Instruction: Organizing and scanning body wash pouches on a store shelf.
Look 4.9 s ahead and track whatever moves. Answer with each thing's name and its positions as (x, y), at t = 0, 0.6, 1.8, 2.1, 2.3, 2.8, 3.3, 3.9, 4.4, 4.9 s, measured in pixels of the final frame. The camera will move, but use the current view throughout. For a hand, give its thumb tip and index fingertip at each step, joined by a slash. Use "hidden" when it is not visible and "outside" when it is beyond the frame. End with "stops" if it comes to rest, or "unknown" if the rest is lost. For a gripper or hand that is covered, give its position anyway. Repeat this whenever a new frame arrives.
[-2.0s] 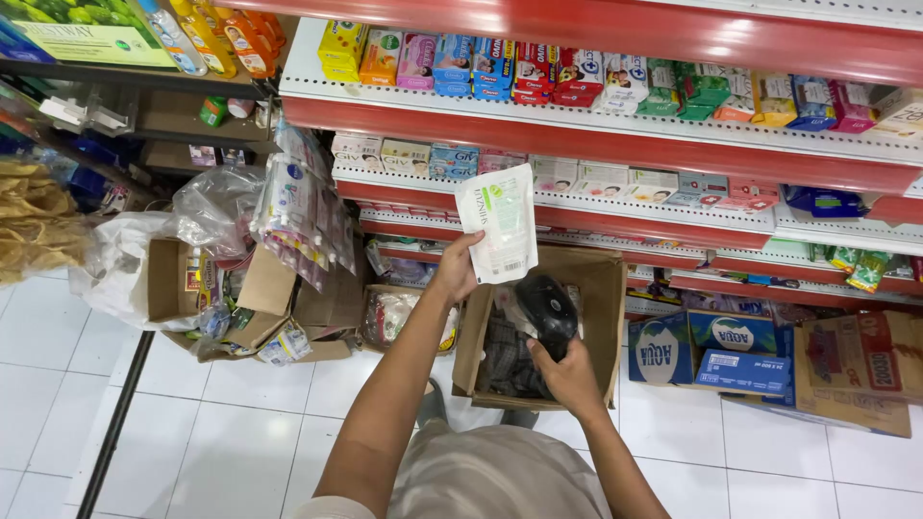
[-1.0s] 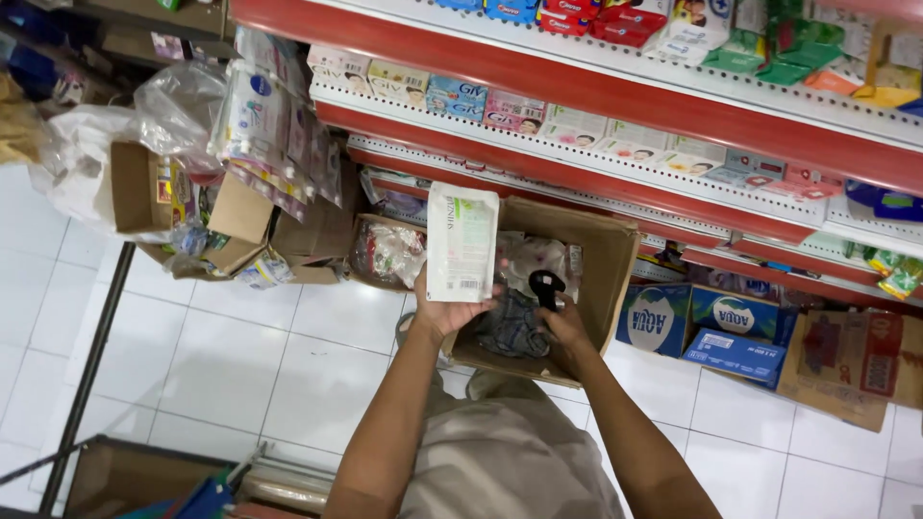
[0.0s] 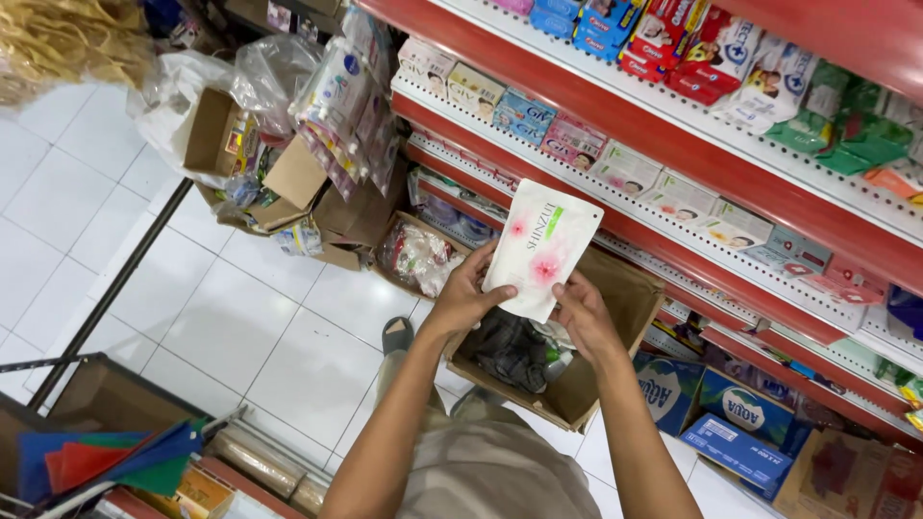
white Shinzui pouch with pink flowers: (541, 249) (478, 109) outside outside outside outside outside hidden hidden hidden
gray checkered cloth: (512, 350) (512, 350) (512, 350) (512, 350) (512, 350) (512, 350) (512, 350) (512, 350) (512, 350) (514, 311)
left hand: (516, 291)/(501, 239) (427, 170)/(425, 127) outside outside outside outside outside (452, 186)/(458, 172) (490, 292)/(505, 246) (493, 292)/(510, 246)
right hand: (558, 279)/(547, 261) (521, 485)/(533, 499) outside outside outside outside outside (569, 231)/(588, 219) (549, 350)/(550, 337) (534, 302)/(530, 284)

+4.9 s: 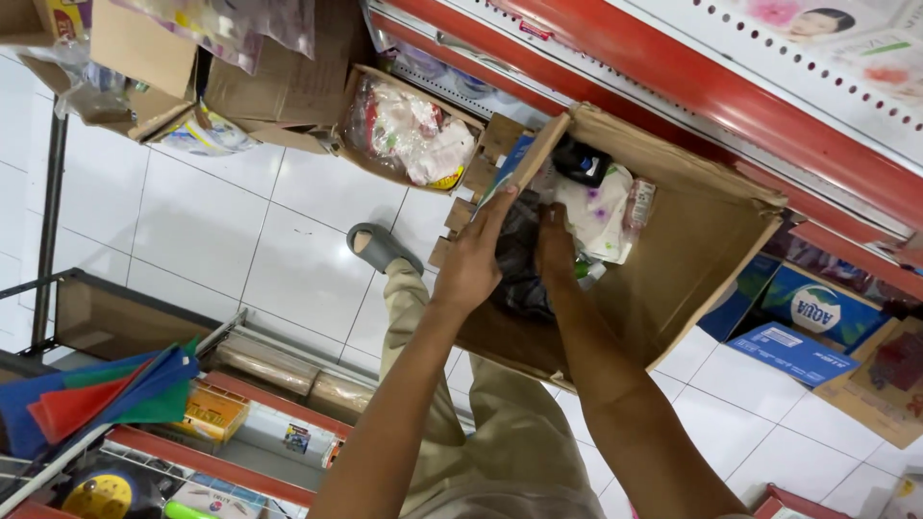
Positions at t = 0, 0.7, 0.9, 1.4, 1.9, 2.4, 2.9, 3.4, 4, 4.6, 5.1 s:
white Shinzui pouch with pink flowers: hidden (544, 261) (503, 284) (432, 250) (456, 233) (420, 226) (419, 188) (473, 192) (443, 335) (389, 218) (412, 174)
gray checkered cloth: (519, 259) (509, 293) (509, 293) (510, 272) (573, 316) (384, 195) (472, 266) (534, 305) (517, 277) (675, 256) (478, 330)
left hand: (486, 254)/(508, 186) (492, 250)/(494, 211) (496, 289)/(512, 266) (411, 291)/(433, 245) (386, 206)/(474, 214) (375, 135)/(469, 159) (379, 180)/(459, 156) (433, 231)/(526, 182) (399, 195)/(540, 167) (283, 170)/(408, 107) (353, 166)/(428, 89)
right hand: (546, 231)/(539, 206) (564, 277)/(564, 272) (546, 356)/(519, 338) (486, 281)/(498, 268) (620, 313)/(632, 278) (445, 212)/(441, 164) (530, 197)/(525, 138) (701, 273)/(646, 204) (411, 386)/(419, 274) (727, 261)/(781, 253) (452, 352)/(527, 291)

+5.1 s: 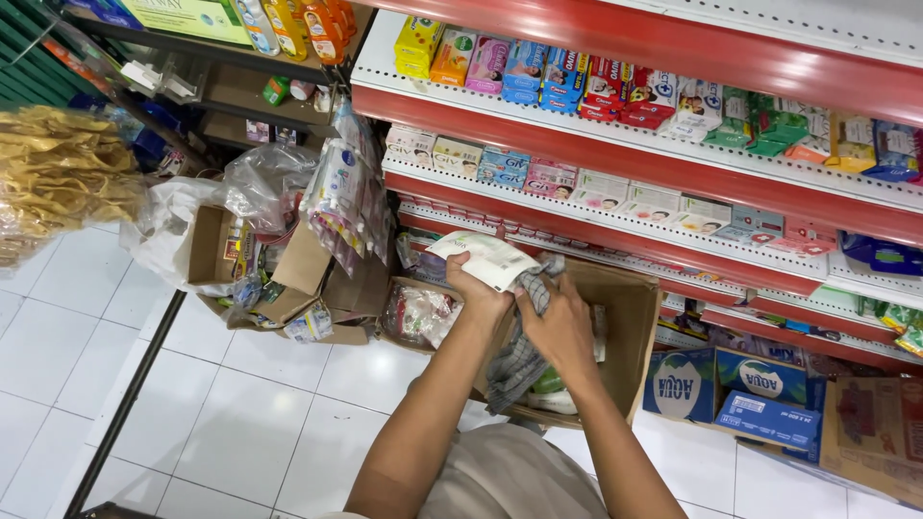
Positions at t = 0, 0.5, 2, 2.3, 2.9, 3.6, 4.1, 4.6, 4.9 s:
white Shinzui pouch with pink flowers: (485, 259) (487, 258) (489, 311) (489, 301) (494, 269) (483, 246) (470, 253) (478, 291) (475, 318)
black barcode scanner: hidden hidden (556, 276) (572, 297) (617, 345) (542, 324) (564, 326) (562, 334) (553, 313)
gray checkered cloth: (524, 334) (525, 302) (538, 374) stops
left hand: (465, 253)/(486, 229) (470, 249)/(503, 234) (472, 306)/(497, 282) (467, 295)/(498, 269) (465, 266)/(504, 247) (477, 268)/(492, 246) (467, 270)/(480, 252) (475, 303)/(484, 293) (472, 330)/(476, 317)
right hand: (521, 290)/(543, 271) (511, 318)/(522, 290) (543, 270)/(549, 268) (565, 300)/(586, 301) (576, 363)/(580, 340) (527, 354)/(538, 340) (551, 366)/(562, 336) (557, 340)/(568, 335) (548, 319)/(557, 310)

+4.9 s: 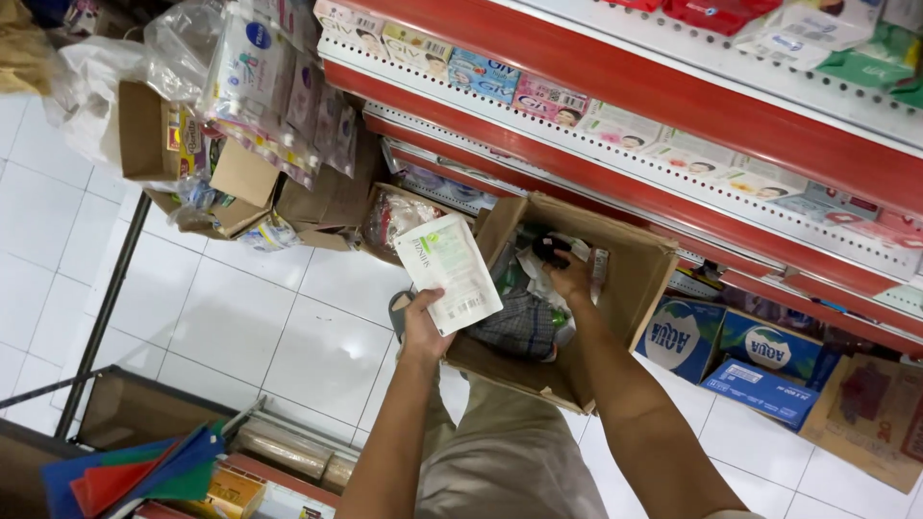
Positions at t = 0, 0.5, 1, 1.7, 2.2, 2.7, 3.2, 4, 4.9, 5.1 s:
white Shinzui pouch with pink flowers: (447, 274) (470, 272) (556, 222) hidden hidden hidden hidden hidden hidden hidden
black barcode scanner: (552, 251) (533, 258) stops
left hand: (440, 292)/(449, 270) (449, 276)/(481, 267) (448, 211)/(509, 229) (400, 3)/outside outside outside outside outside unknown
right hand: (543, 264)/(556, 251) (528, 260)/(522, 251) (561, 233)/(570, 204) outside unknown

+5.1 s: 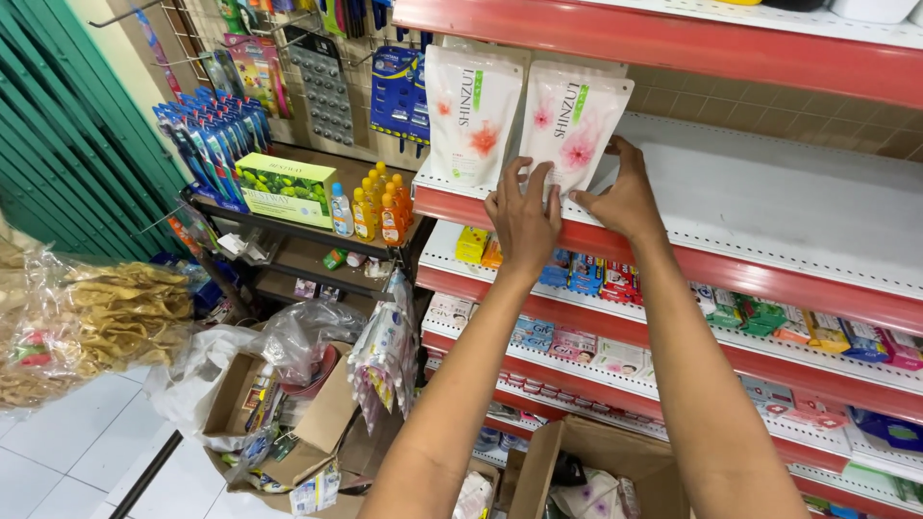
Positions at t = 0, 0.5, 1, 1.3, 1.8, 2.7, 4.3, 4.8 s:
white Shinzui pouch with pink flowers: (573, 127) (576, 135) (571, 133) (569, 131) (566, 133) (568, 189) stops
left hand: (558, 191)/(550, 165) (571, 195)/(531, 161) (564, 194)/(527, 162) (565, 193)/(527, 160) (478, 160)/(457, 155) (434, 236)/(421, 233) outside outside/(569, 516)
right hand: (572, 195)/(615, 135) (587, 166)/(586, 152) (591, 165)/(585, 148) (590, 167)/(584, 143) (585, 182)/(580, 151) (708, 215)/(706, 222) outside outside

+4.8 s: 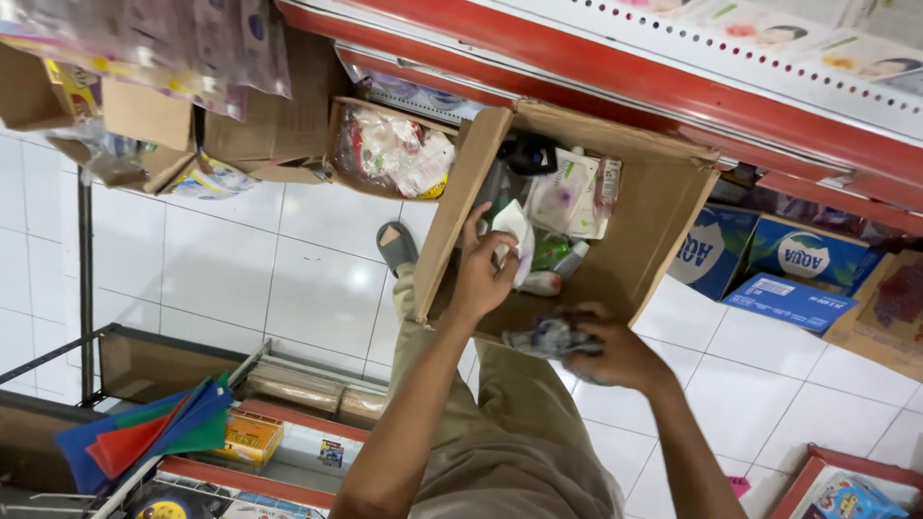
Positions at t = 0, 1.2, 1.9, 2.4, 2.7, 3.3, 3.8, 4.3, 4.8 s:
gray checkered cloth: (552, 339) (385, 150) (449, 208) (306, 151) (330, 115) (475, 162) (524, 168) (616, 222) (590, 299)
white Shinzui pouch with purple flowers: (512, 238) (442, 289) (386, 163) (312, 213) (347, 208) (379, 155) (407, 167) (346, 130) (346, 130)
left hand: (509, 253)/(511, 245) (366, 203)/(450, 183) (354, 138)/(316, 51) (245, 102)/(342, 87) (285, 134)/(361, 118) (318, 224)/(376, 132) (364, 238)/(321, 124) (419, 203)/(426, 202) (436, 230)/(432, 230)
right hand: (577, 359)/(575, 328) (428, 199)/(423, 126) (471, 200)/(456, 162) (359, 200)/(314, 149) (372, 178)/(353, 103) (501, 151)/(518, 93) (542, 156)/(543, 109) (657, 216)/(637, 201) (589, 278)/(598, 297)

